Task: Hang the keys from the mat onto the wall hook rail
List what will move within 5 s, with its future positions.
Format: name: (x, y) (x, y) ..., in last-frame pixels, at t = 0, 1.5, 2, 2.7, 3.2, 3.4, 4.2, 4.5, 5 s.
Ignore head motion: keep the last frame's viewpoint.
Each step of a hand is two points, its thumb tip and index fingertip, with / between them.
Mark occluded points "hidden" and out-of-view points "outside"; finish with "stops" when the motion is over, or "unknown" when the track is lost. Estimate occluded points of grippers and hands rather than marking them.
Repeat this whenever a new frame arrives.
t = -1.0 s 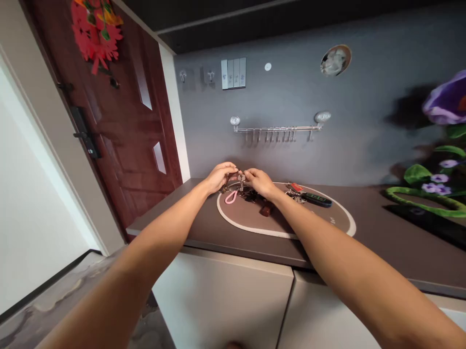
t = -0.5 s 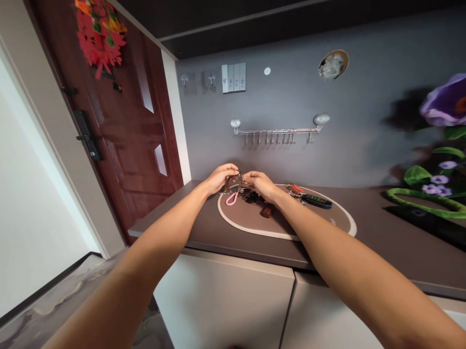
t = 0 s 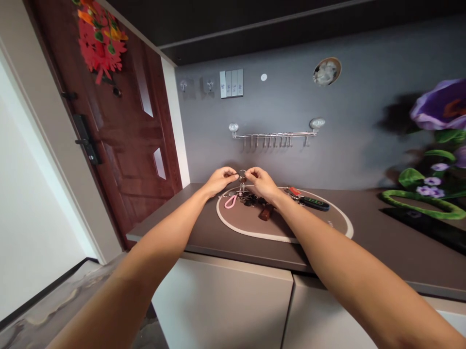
keys with long brown fob: (240, 180) (240, 156) (239, 159) stops
keys with pink loop: (231, 201) (231, 201) (231, 201) (231, 201) (231, 201) (231, 201) (237, 198) (238, 197) (240, 193)
left hand: (239, 176)/(237, 176) (225, 164)/(227, 169) (226, 166)/(228, 174) (232, 179)/(235, 179) (234, 190)/(235, 190) (234, 193)/(234, 195) (237, 183)/(234, 185) (238, 179)/(235, 180) (239, 176)/(236, 176)
right hand: (246, 173)/(246, 175) (248, 146)/(245, 148) (247, 149)/(244, 151) (248, 170)/(247, 167) (248, 188)/(243, 187) (248, 189)/(244, 189) (247, 189)/(243, 190) (244, 184)/(242, 185) (245, 181)/(244, 182)

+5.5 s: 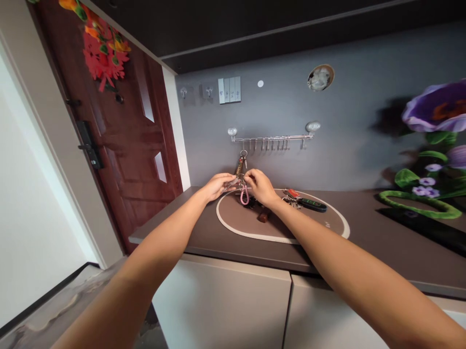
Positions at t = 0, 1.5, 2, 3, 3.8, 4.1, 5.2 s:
keys with pink loop: (243, 192) (252, 166) (250, 162) (253, 166) stops
small silver key: hidden (243, 193) (243, 193) (243, 193) (243, 193) (243, 194) (245, 184)
left hand: (235, 177)/(236, 178) (237, 187)/(237, 193) (237, 187)/(237, 193) (237, 188)/(239, 188) (240, 195)/(243, 193) (240, 195)/(241, 195) (239, 181)/(242, 185)
right hand: (247, 177)/(245, 180) (256, 150)/(255, 153) (254, 148)/(251, 151) (256, 164)/(258, 159) (255, 191)/(251, 192) (252, 193)/(250, 194) (247, 191)/(250, 190)

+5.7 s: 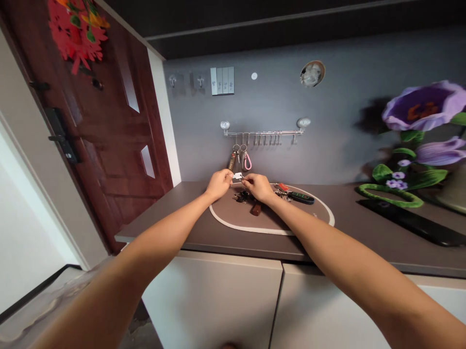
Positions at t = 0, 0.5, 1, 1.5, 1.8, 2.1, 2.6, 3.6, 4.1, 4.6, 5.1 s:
small silver key: (237, 177) (239, 175) (244, 175) (247, 173) (252, 160) (251, 150) (250, 152) (248, 154) hidden hidden hidden
left hand: (232, 175)/(234, 179) (232, 176)/(233, 181) (239, 184)/(240, 189) (237, 186)/(239, 189) (236, 186)/(238, 189) (236, 186)/(239, 189) (237, 184)/(239, 188) (232, 185)/(236, 186) (241, 186)/(245, 187) (239, 191)/(247, 192) (242, 193)/(247, 192)
right hand: (243, 181)/(242, 182) (246, 174)/(245, 177) (247, 171)/(247, 174) (251, 168)/(251, 170) (255, 153)/(255, 157) (254, 143)/(252, 147) (253, 143)/(249, 146) (255, 162)/(252, 162) (255, 185)/(251, 184) (251, 187)/(249, 185) (251, 188)/(249, 185)

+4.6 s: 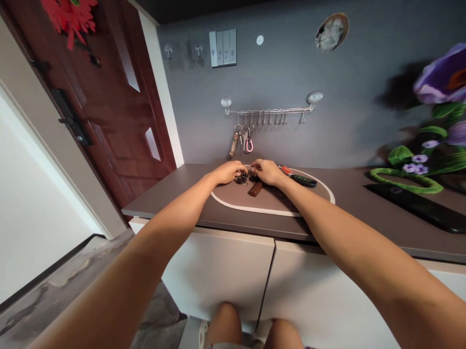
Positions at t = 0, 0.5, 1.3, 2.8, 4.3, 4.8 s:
black-headed key: hidden (246, 175) (247, 171) (251, 164) (258, 133) (258, 132)
left hand: (239, 173)/(247, 174) (243, 175)/(248, 175) (244, 164)/(245, 167) (245, 160)/(246, 163) (243, 161)/(245, 166) (241, 164)/(245, 165)
right hand: (252, 169)/(250, 167) (252, 170)/(250, 168) (251, 173)/(250, 172) (255, 159)/(255, 162) (263, 130)/(260, 132) (260, 140)/(261, 135)

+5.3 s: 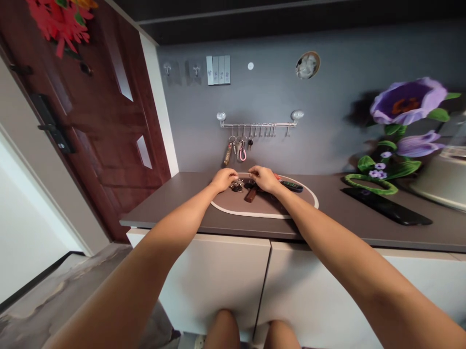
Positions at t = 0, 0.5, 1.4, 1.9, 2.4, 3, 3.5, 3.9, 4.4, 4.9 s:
bunch of silver keys: (237, 184) (239, 184) (238, 183) (241, 180) (241, 174) (243, 172) (247, 173) (250, 169) (257, 149) (255, 143)
left hand: (238, 177)/(239, 178) (239, 183)/(234, 185) (234, 176)/(234, 178) (235, 167)/(236, 171) (235, 164)/(236, 167) (237, 166)/(237, 170) (244, 177)/(243, 177) stops
right hand: (251, 175)/(248, 172) (248, 177)/(245, 177) (248, 178)/(245, 179) (245, 176)/(243, 174) (243, 171)/(243, 173) (248, 165)/(249, 167) (250, 162)/(251, 165) (253, 159)/(254, 162) (262, 140)/(261, 142) (260, 132)/(257, 135)

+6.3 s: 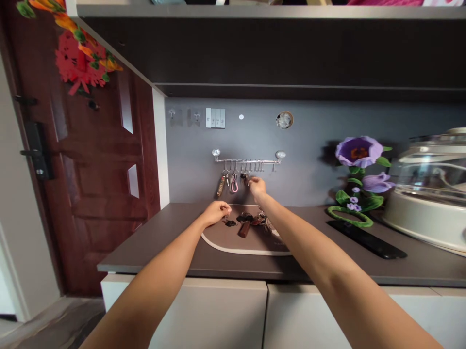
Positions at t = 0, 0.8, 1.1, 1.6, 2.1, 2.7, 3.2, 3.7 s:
black-headed keys on small ring: (230, 223) (230, 223) (230, 223) (228, 215) (229, 208) (232, 208) (236, 207) (237, 206)
left hand: (231, 210)/(231, 213) (228, 226)/(232, 220) (229, 225)/(230, 219) (230, 216)/(227, 212) (231, 205)/(226, 202) (232, 205)/(228, 201) (232, 206)/(228, 202) (235, 210)/(232, 205)
right hand: (249, 181)/(249, 178) (243, 209)/(238, 208) (242, 209)/(237, 208) (241, 208)/(236, 207) (233, 207)/(232, 209) (233, 207)/(233, 208) (236, 203)/(237, 204) (238, 200)/(239, 201)

